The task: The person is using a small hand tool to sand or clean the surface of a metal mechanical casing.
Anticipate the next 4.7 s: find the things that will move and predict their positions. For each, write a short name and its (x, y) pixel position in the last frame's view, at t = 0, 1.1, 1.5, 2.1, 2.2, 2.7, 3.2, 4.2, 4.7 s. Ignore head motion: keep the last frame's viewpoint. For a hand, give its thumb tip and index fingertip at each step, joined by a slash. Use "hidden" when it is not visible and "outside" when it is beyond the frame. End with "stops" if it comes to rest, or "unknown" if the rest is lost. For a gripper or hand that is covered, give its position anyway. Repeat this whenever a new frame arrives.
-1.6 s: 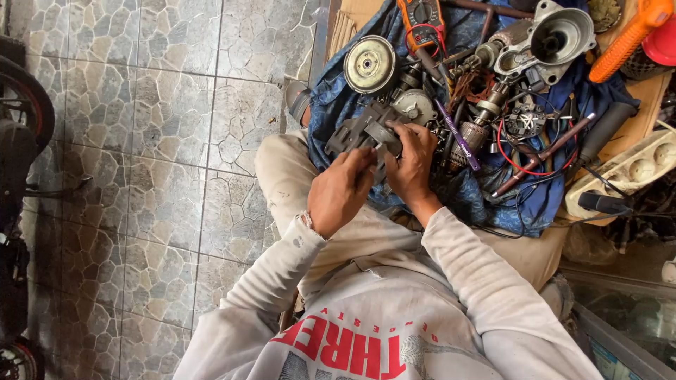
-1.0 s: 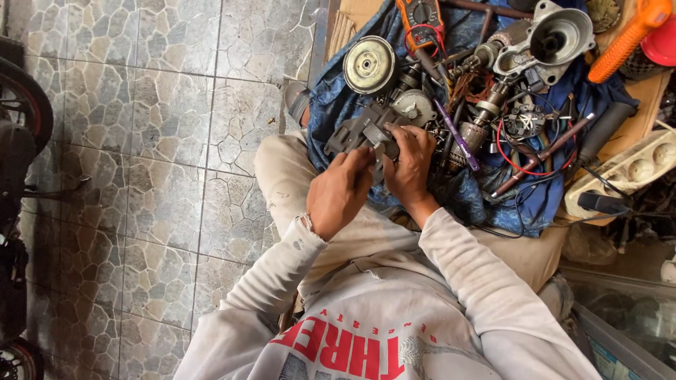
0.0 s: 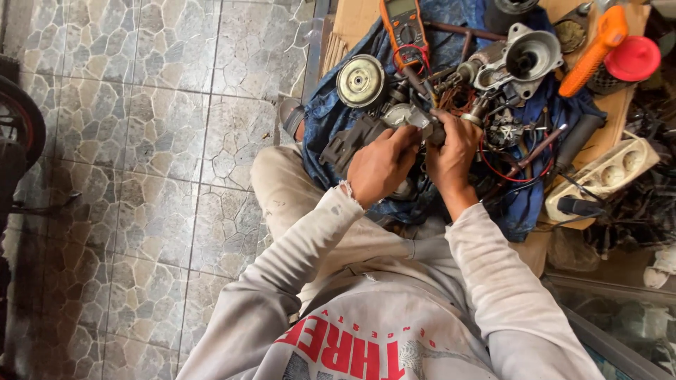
small red-handled hand tool: hidden hidden (419, 148) (409, 135) (407, 133) (406, 133) (407, 133) (411, 132) (416, 142)

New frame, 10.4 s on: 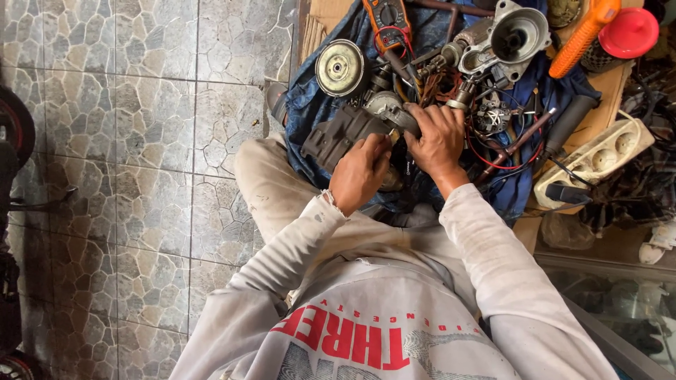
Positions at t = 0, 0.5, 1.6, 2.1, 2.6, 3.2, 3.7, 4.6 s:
round grey metal casing: (404, 123) (404, 124) (403, 125) (403, 125) (403, 124) (376, 148) (376, 154) (377, 155)
small red-handled hand tool: (388, 144) (384, 139) (378, 137) (378, 137) (382, 140) (347, 160) (344, 166) (349, 163)
left hand: (387, 154)/(384, 142) (387, 152)/(382, 137) (382, 148)/(375, 137) (382, 148)/(376, 137) (385, 151)/(381, 139) (352, 169)/(350, 158) (354, 173)/(350, 160) (354, 177)/(351, 161)
right hand: (407, 128)/(406, 104) (408, 127)/(407, 106) (408, 128)/(407, 106) (408, 128)/(407, 106) (406, 127)/(405, 107) (373, 155)/(370, 132) (372, 150)/(372, 134) (367, 152)/(371, 135)

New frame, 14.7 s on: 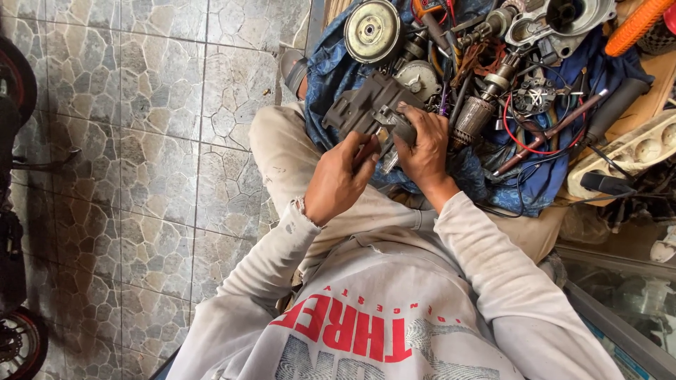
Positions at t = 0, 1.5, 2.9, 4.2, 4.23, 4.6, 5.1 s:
small red-handled hand tool: (371, 145) (370, 141) (372, 147) (361, 142) (361, 142) (358, 141) (353, 134)
left hand: (373, 154)/(372, 140) (373, 155)/(370, 137) (379, 160)/(374, 141) (368, 152)/(364, 134) (367, 152)/(364, 134) (362, 152)/(361, 134) (358, 148)/(353, 131)
right hand: (390, 130)/(396, 109) (385, 128)/(393, 109) (389, 132)/(394, 110) (370, 156)/(404, 107) (369, 156)/(405, 105) (360, 145)/(405, 113) (370, 140)/(405, 127)

